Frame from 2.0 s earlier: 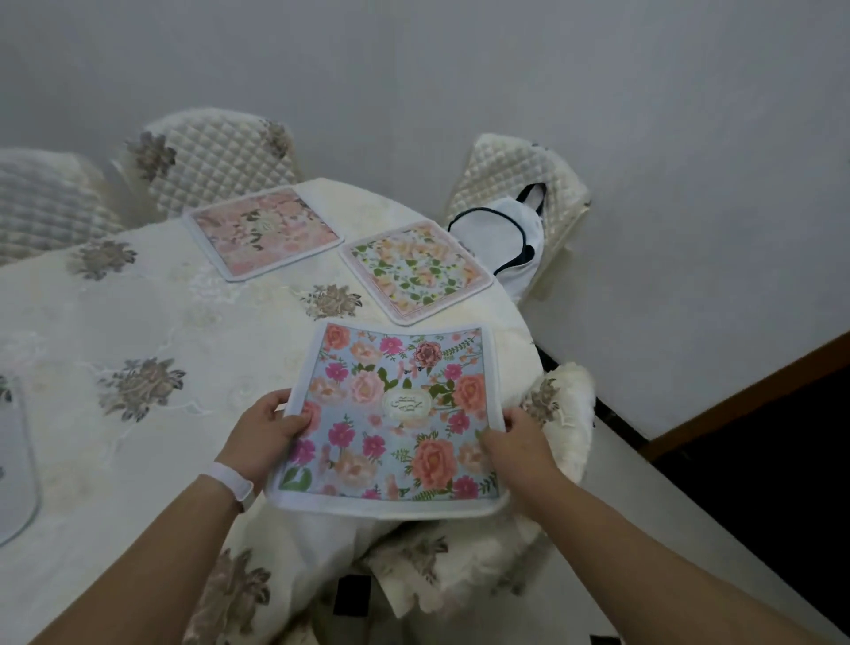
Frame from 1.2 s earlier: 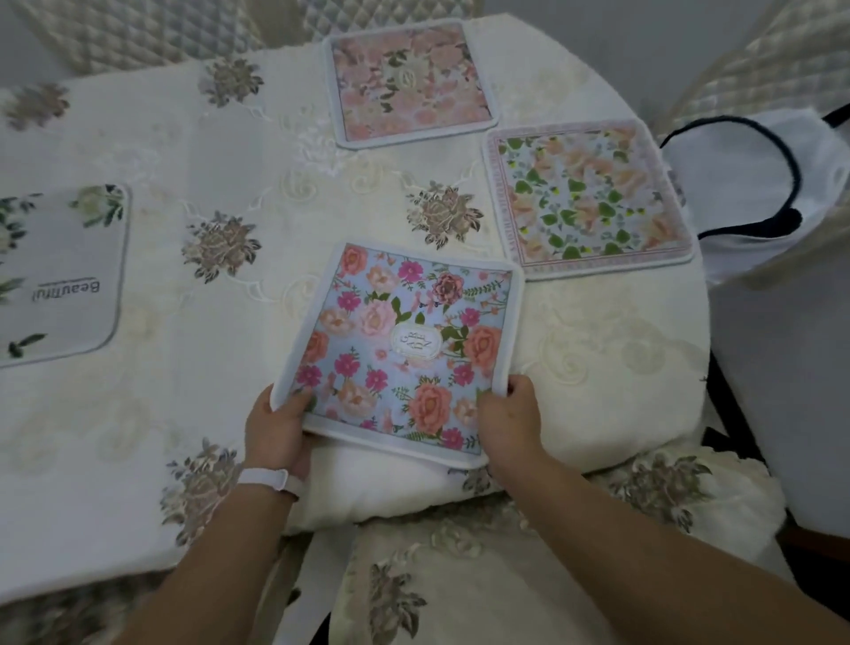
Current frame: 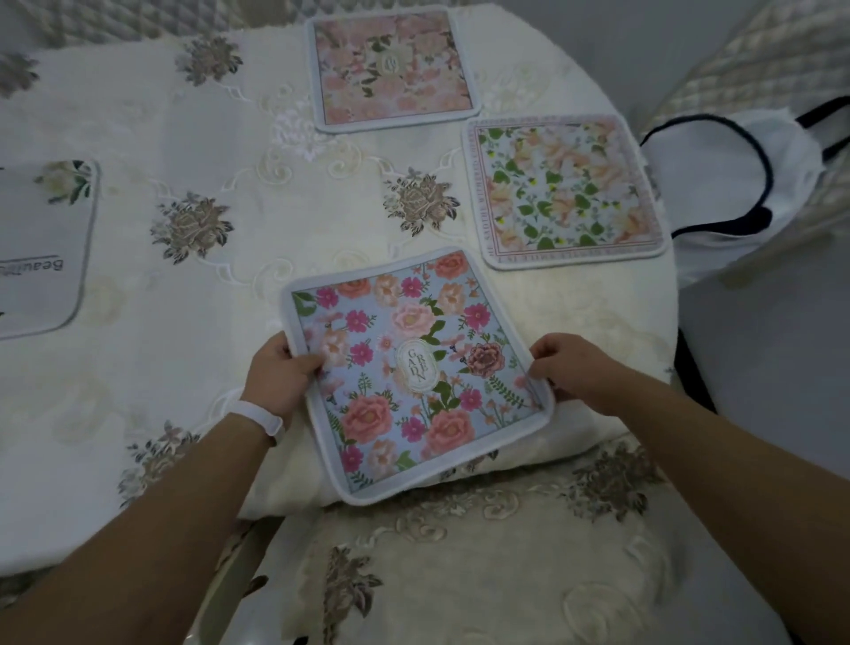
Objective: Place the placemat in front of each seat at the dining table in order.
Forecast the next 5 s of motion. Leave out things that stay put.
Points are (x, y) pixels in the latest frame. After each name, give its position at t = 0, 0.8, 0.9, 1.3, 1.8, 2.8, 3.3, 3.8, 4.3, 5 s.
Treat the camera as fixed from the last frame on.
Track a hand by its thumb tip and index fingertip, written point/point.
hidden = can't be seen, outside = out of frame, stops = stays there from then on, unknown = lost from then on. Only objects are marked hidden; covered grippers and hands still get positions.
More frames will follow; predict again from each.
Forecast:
left hand: (322, 358)/(320, 341) (343, 368)/(323, 335) (374, 373)/(357, 334) (394, 312)/(391, 274) (385, 298)/(366, 259) (397, 427)/(391, 373) (380, 394)/(363, 341) (408, 439)/(398, 391) (388, 443)/(358, 391) (248, 538)/(233, 504)
right hand: (529, 370)/(530, 368) (493, 370)/(507, 335) (466, 368)/(477, 330) (402, 314)/(407, 274) (415, 287)/(424, 248) (389, 417)/(403, 368) (424, 380)/(434, 332) (414, 450)/(407, 405) (474, 423)/(463, 374) (374, 440)/(362, 409)

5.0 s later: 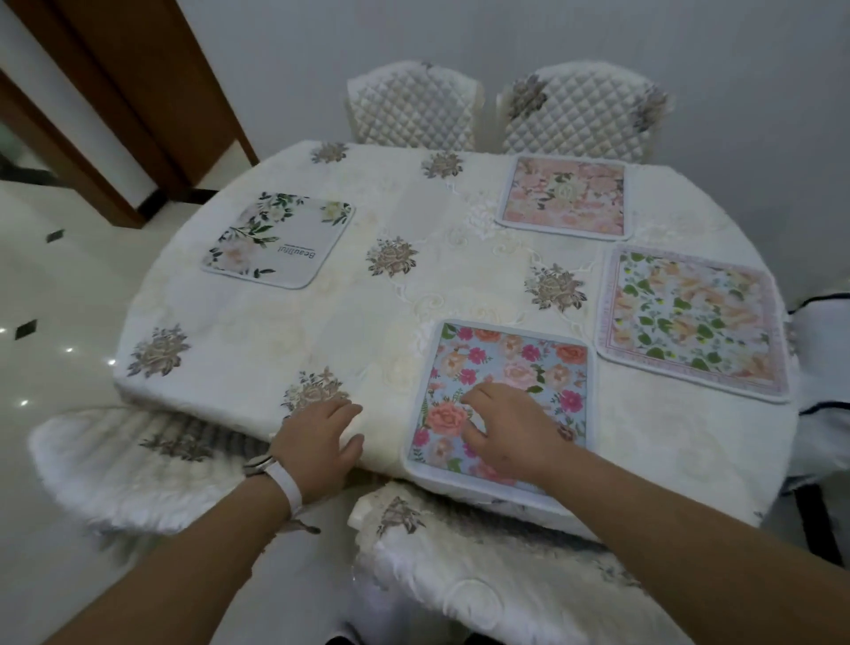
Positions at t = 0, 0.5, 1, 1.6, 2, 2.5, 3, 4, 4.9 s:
left hand: (359, 439)/(354, 422) (71, 527)/(85, 483) outside outside outside outside outside (95, 149)/(119, 148) (222, 140)/(252, 158)
right hand: (461, 417)/(459, 398) (181, 458)/(193, 418) outside outside outside outside outside (140, 183)/(167, 183) (194, 195)/(210, 207)

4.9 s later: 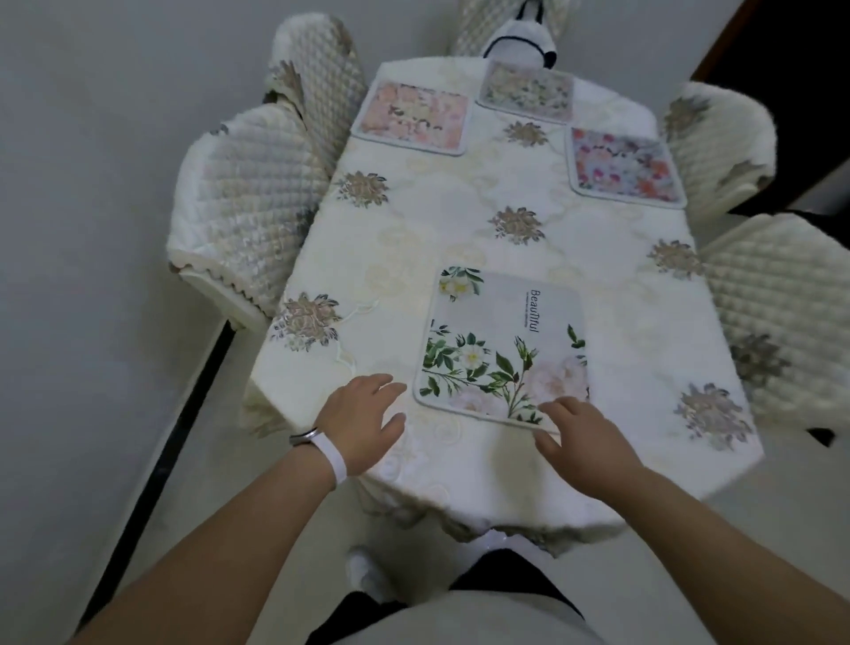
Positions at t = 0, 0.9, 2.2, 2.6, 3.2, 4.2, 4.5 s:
white floral 'Beautiful' placemat: (505, 346) (508, 348) (404, 272) (383, 239) (383, 251) stops
left hand: (402, 413)/(399, 386) (448, 336)/(429, 325) (331, 254)/(329, 248) (313, 221)/(314, 215) (317, 230)/(315, 236) (386, 208)/(392, 193) (361, 208)/(353, 185)
right hand: (535, 428)/(538, 404) (576, 372)/(592, 364) (469, 272)/(475, 268) (442, 243)/(446, 237) (444, 256)/(446, 253) (395, 209)/(404, 192) (423, 214)/(445, 199)

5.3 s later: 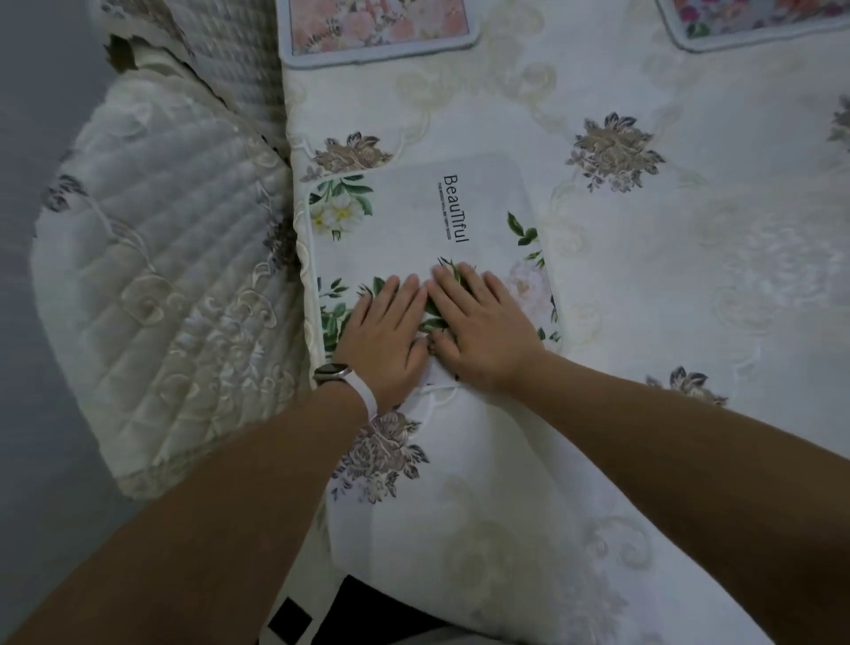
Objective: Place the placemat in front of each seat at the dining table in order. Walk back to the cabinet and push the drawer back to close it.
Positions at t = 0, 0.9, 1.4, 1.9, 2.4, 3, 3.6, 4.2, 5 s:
left hand: (422, 333)/(418, 289) (413, 282)/(406, 243) (396, 229)/(364, 189) (425, 340)/(411, 295) (368, 401)/(355, 355) (343, 393)/(351, 348) (451, 477)/(448, 416) outside outside
right hand: (435, 329)/(432, 280) (425, 290)/(424, 246) (449, 211)/(462, 165) (432, 346)/(428, 302) (522, 378)/(542, 325) (522, 373)/(538, 329) (691, 504)/(710, 423) outside outside

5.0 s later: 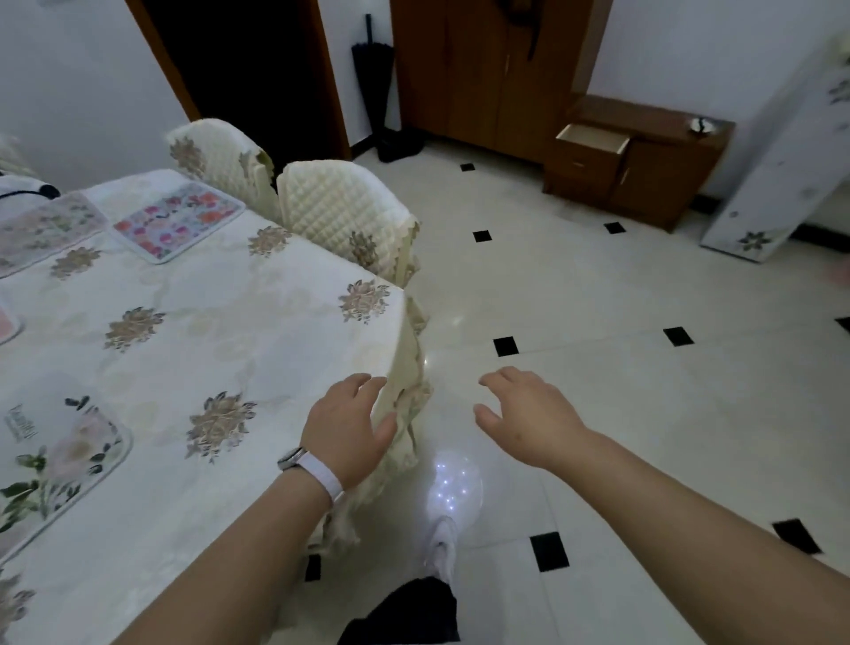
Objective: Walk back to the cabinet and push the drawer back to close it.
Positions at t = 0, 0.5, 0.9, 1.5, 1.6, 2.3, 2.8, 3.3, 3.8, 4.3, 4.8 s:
left hand: (393, 412)/(381, 385) (450, 271)/(446, 261) (502, 229)/(497, 225) (606, 154)/(596, 154) (615, 144)/(604, 145) (602, 97)/(595, 104) (590, 68)/(587, 71) (608, 49)/(599, 58) (607, 46)/(598, 56) (574, 58)/(573, 60) (572, 81)/(573, 81)
right hand: (477, 400)/(482, 374) (524, 266)/(532, 254) (582, 232)/(591, 227) (668, 162)/(670, 161) (675, 150)/(675, 151) (647, 96)/(651, 98) (635, 64)/(639, 67) (640, 61)/(641, 66) (642, 58)/(644, 64) (615, 63)/(619, 70) (608, 86)/(615, 91)

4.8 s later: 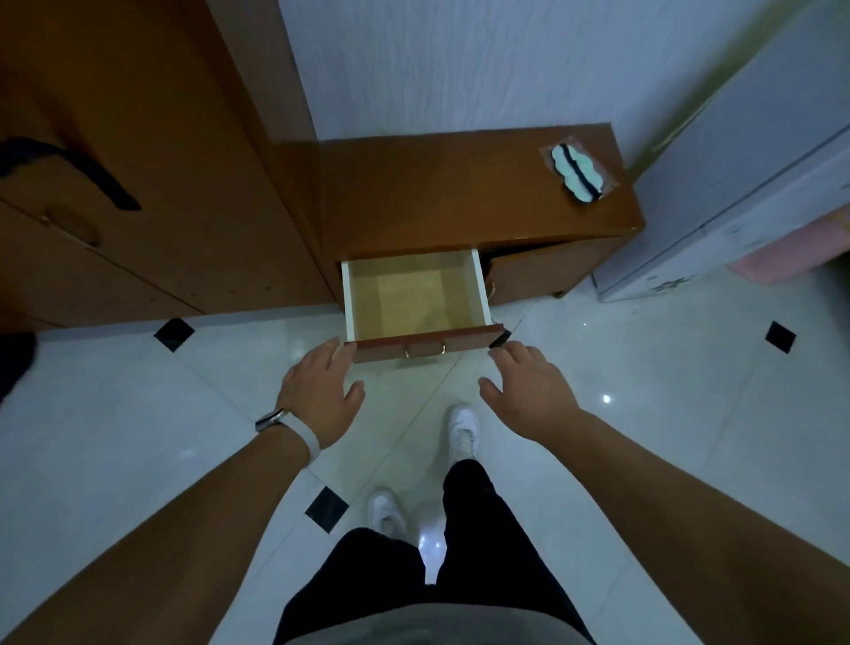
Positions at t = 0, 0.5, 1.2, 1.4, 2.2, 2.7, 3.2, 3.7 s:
wooden drawer with brass handle: (421, 335) (421, 335) (415, 324) (415, 318) (412, 289) (414, 276) stops
left hand: (359, 380)/(349, 344) (386, 347)/(379, 328) (391, 332)/(382, 315) (391, 324)/(381, 307) (373, 298)/(360, 273) (375, 281)/(363, 261) (376, 271)/(367, 255) (369, 288)/(368, 271)
right hand: (484, 377)/(494, 357) (464, 340)/(470, 327) (445, 317)/(455, 305) (439, 316)/(454, 299) (447, 289)/(462, 264) (444, 271)/(461, 246) (443, 263)/(461, 243) (447, 276)/(454, 254)

